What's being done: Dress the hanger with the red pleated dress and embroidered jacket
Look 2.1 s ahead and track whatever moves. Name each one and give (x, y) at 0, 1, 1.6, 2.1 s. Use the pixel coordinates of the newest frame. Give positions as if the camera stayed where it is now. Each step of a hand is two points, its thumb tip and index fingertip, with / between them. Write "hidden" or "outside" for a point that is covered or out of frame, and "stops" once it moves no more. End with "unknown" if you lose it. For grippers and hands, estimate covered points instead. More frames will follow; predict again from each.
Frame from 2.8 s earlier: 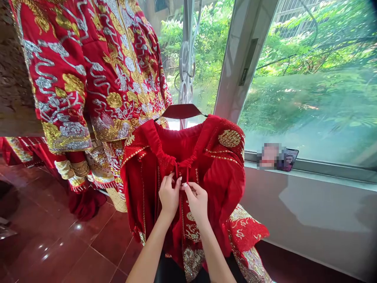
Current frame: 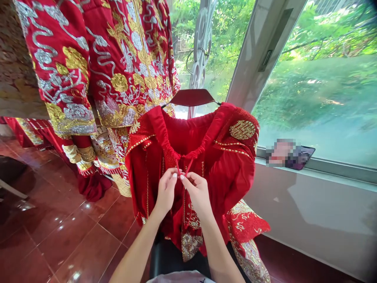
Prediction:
left hand: (175, 175)/(179, 174) (180, 151)/(175, 151) (178, 138)/(167, 136) (164, 141)/(163, 143)
right hand: (181, 175)/(182, 182) (197, 156)/(198, 155) (204, 140)/(210, 138) (213, 138)/(213, 129)

